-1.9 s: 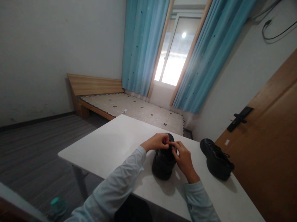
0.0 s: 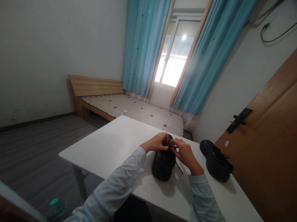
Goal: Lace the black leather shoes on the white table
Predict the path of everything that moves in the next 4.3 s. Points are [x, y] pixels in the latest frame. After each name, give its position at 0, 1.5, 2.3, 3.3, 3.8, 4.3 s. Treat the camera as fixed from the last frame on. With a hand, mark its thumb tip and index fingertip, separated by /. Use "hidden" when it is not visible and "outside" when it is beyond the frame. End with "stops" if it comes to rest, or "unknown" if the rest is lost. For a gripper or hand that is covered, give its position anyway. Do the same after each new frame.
black shoelace: [171, 146] [181, 147] [174, 149] [173, 146] [174, 143] [175, 145]
left hand: [167, 148]/[167, 142] [173, 143]/[169, 147] [170, 145]/[170, 142] [171, 155]/[170, 144] stops
right hand: [172, 147]/[170, 147] [201, 137]/[191, 140] [172, 145]/[173, 146] [171, 144]/[174, 139] [175, 141]/[177, 139] [175, 144]/[175, 142]

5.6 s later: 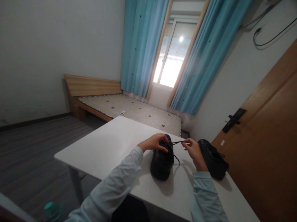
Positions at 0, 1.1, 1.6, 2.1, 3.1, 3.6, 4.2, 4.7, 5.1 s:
black shoelace: [176, 142] [176, 143] [169, 145] [169, 146] [171, 145] [169, 144] [168, 142] stops
left hand: [168, 153]/[168, 143] [168, 149]/[168, 143] [166, 146]/[165, 144] [167, 146]/[166, 145] [169, 143]/[168, 142] [168, 146]/[169, 142] [163, 141]/[166, 140] [162, 138]/[163, 139] [165, 138]/[165, 141]
right hand: [181, 142]/[183, 143] [189, 140]/[186, 139] [168, 149]/[168, 140] [168, 151]/[167, 140] [170, 146]/[167, 140] stops

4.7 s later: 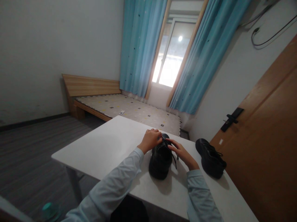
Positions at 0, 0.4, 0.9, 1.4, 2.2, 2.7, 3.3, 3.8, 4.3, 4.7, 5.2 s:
left hand: [161, 138]/[161, 138] [163, 137]/[163, 141] [164, 135]/[163, 137] [162, 134]/[162, 135] [165, 136]/[165, 136] [163, 138]/[164, 137] [163, 140]/[165, 139] [164, 142]/[165, 140] [164, 143]/[164, 138] [164, 142]/[164, 139] [167, 150]/[166, 140]
right hand: [168, 146]/[165, 139] [169, 146]/[166, 139] [169, 146]/[166, 140] [169, 146]/[166, 139] [169, 146]/[166, 140] [172, 144]/[172, 142] [170, 148]/[170, 144] [169, 143]/[170, 145] [169, 140]/[170, 143] [169, 142]/[170, 138] [171, 141]/[173, 137]

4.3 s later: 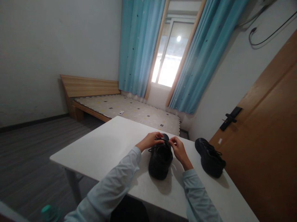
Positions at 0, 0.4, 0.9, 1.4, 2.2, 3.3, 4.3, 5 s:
black shoelace: [168, 142] [168, 143] [169, 142] [169, 141] [170, 144] [169, 142] [171, 141] [174, 142]
left hand: [164, 142]/[163, 138] [164, 142]/[163, 139] [166, 150]/[166, 140] [165, 150]/[166, 139] [165, 151]/[165, 140] [157, 146]/[156, 145] [163, 141]/[161, 140] [165, 151]/[167, 139]
right hand: [169, 140]/[170, 143] [168, 142]/[170, 138] [170, 141]/[173, 137] [171, 140]/[172, 137] [170, 144]/[171, 145] [173, 144]/[174, 145] [178, 138]/[175, 141] [178, 141]/[180, 143]

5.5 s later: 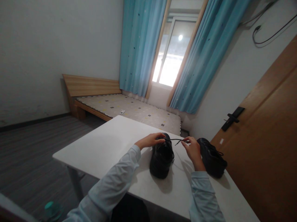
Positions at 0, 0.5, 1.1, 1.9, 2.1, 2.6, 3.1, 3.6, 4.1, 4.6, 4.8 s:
black shoelace: [176, 140] [171, 144] [168, 142] [167, 141] [167, 141] [166, 138] [165, 139] [163, 139] [162, 137] [160, 133] [160, 132]
left hand: [165, 141]/[166, 138] [163, 141]/[162, 140] [164, 139]/[162, 140] [165, 137]/[163, 139] [166, 140]/[164, 138] [164, 135]/[160, 133] [163, 137]/[160, 134] [160, 142]/[159, 140] [159, 135]/[157, 137] [156, 124]/[154, 128] [156, 124]/[154, 128]
right hand: [182, 140]/[183, 142] [174, 145]/[172, 138] [166, 152]/[167, 138] [166, 152]/[166, 138] [166, 153]/[167, 138] [168, 154]/[168, 138] stops

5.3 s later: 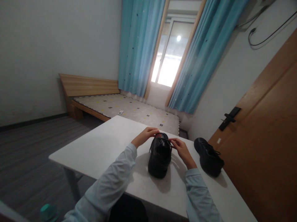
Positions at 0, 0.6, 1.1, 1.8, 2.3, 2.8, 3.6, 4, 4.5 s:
black shoelace: [163, 139] [167, 142] [169, 141] [174, 137] [180, 137] [181, 134] [163, 138] stops
left hand: [160, 131]/[160, 137] [162, 140]/[163, 136] [162, 142]/[163, 138] [162, 141]/[163, 138] [162, 141]/[163, 138] [162, 141]/[162, 138] [159, 139]/[157, 139] [159, 137]/[158, 137] [160, 139]/[159, 135]
right hand: [171, 140]/[168, 140] [169, 141]/[170, 143] [169, 138]/[170, 141] [180, 138]/[182, 133] [192, 137]/[195, 132] [190, 136]/[192, 133] [165, 145]/[165, 138] stops

